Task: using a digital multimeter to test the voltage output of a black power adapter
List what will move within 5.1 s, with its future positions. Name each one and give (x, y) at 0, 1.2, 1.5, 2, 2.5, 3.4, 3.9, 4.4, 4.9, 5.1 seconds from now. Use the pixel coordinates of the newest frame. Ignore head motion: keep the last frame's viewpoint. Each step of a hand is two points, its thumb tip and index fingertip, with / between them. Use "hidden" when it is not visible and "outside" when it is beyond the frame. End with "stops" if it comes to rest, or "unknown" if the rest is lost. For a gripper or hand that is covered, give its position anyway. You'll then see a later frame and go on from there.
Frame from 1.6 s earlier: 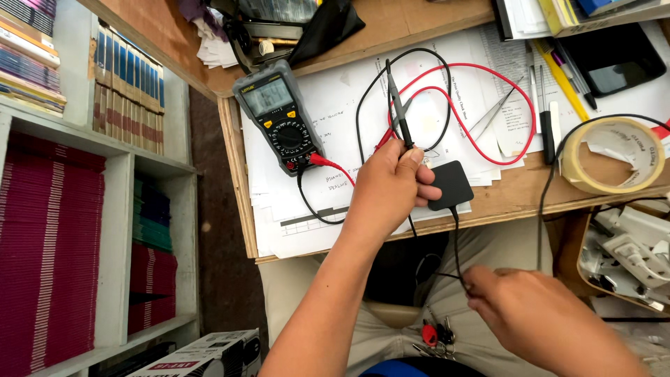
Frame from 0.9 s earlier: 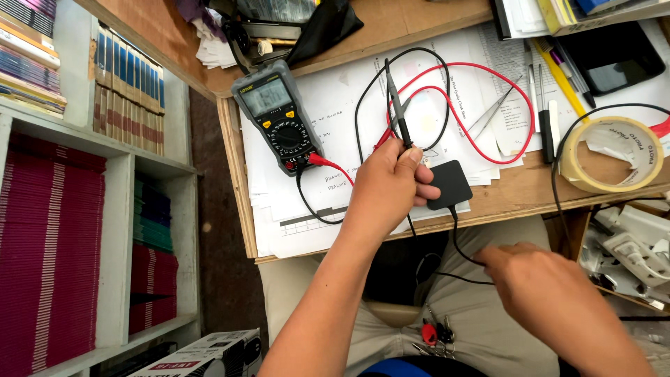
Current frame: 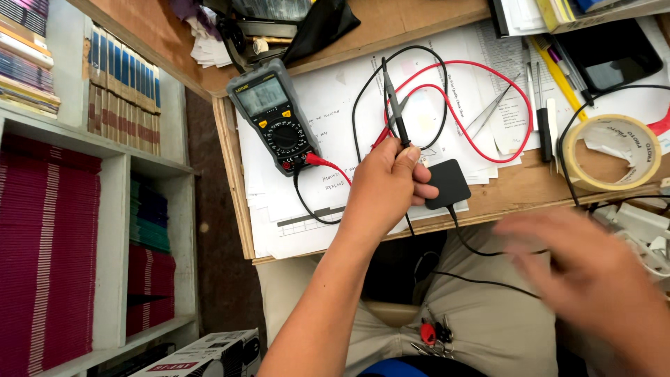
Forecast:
black multimeter test probe: (395, 106) (396, 106) (397, 105) (397, 107) (397, 107) (398, 106) (398, 105) (398, 106) (369, 149) (358, 164)
left hand: (413, 152)/(420, 167) (413, 151)/(418, 170) (415, 151)/(418, 170) (414, 152)/(418, 169) (414, 153)/(419, 170) (416, 152)/(423, 167) (417, 152)/(423, 168) (418, 151)/(422, 164) (411, 169)/(378, 208) (396, 175)/(405, 191)
right hand: (519, 244)/(506, 228) (627, 182)/(622, 147) (615, 182)/(620, 162) (641, 168)/(644, 132) (620, 171)/(610, 158) (542, 201)/(554, 190) (549, 197)/(567, 180) (607, 237)/(619, 285) (482, 213)/(472, 203) (493, 208)/(483, 191)

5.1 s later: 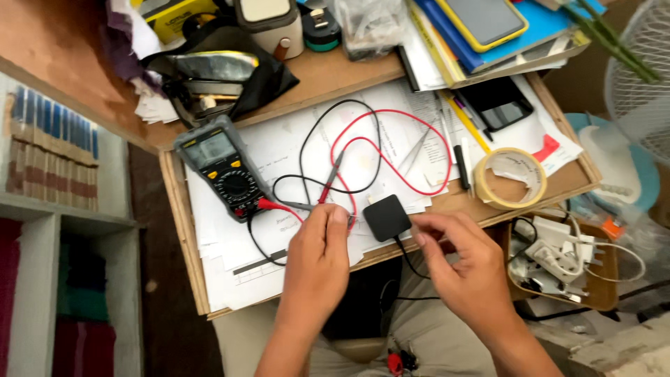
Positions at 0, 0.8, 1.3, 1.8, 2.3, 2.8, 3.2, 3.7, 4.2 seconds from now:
black power adapter with cord: (386, 218) (398, 216) (397, 210) (362, 250) (354, 268) (228, 316) (243, 307) (253, 311) (274, 317)
left hand: (337, 214)/(348, 227) outside/(204, 357) (196, 347)/(185, 330) (360, 242)/(358, 229) (348, 257)/(348, 251) (206, 315)/(220, 303) (223, 305)/(235, 295) (226, 313)/(247, 299) (278, 319)/(283, 300)
right hand: (423, 235)/(412, 221) (406, 236)/(415, 201) (424, 214)/(399, 212) (396, 265)/(390, 233) (405, 257)/(397, 260) (474, 254)/(468, 259) (520, 251)/(523, 273) (514, 242)/(507, 239) (439, 236)/(432, 233)

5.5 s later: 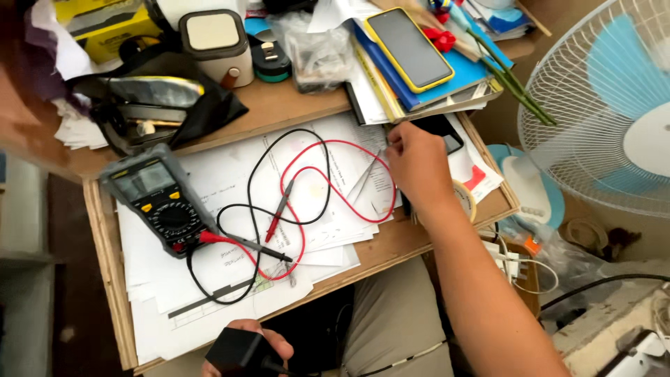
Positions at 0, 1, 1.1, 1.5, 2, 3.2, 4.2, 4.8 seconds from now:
black power adapter with cord: (244, 354) (337, 241) (340, 241) (344, 227) (333, 249) (337, 220) (329, 222) (327, 222)
silver craft knife: hidden (427, 245) (438, 240) (418, 255) (406, 285) (432, 283) (411, 281) (393, 281)
left hand: (219, 376)/(258, 333) (344, 234)/(344, 239) (351, 241)/(343, 242) (354, 229)/(330, 215) (359, 288)/(368, 273) (353, 278)/(351, 242) (334, 243)/(335, 214) (335, 245)/(332, 213)
right hand: (395, 149)/(391, 143) (434, 248)/(407, 220) (424, 253)/(419, 219) (385, 252)/(393, 238) (375, 282)/(380, 273) (391, 265)/(399, 257) (376, 259)/(377, 252) (363, 260)/(362, 255)

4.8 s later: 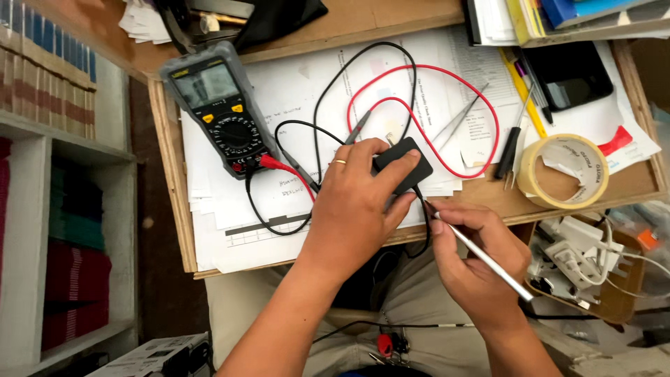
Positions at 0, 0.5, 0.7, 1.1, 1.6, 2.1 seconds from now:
silver craft knife: (479, 252) (478, 252) (476, 250) (471, 253) (462, 257) (465, 256)

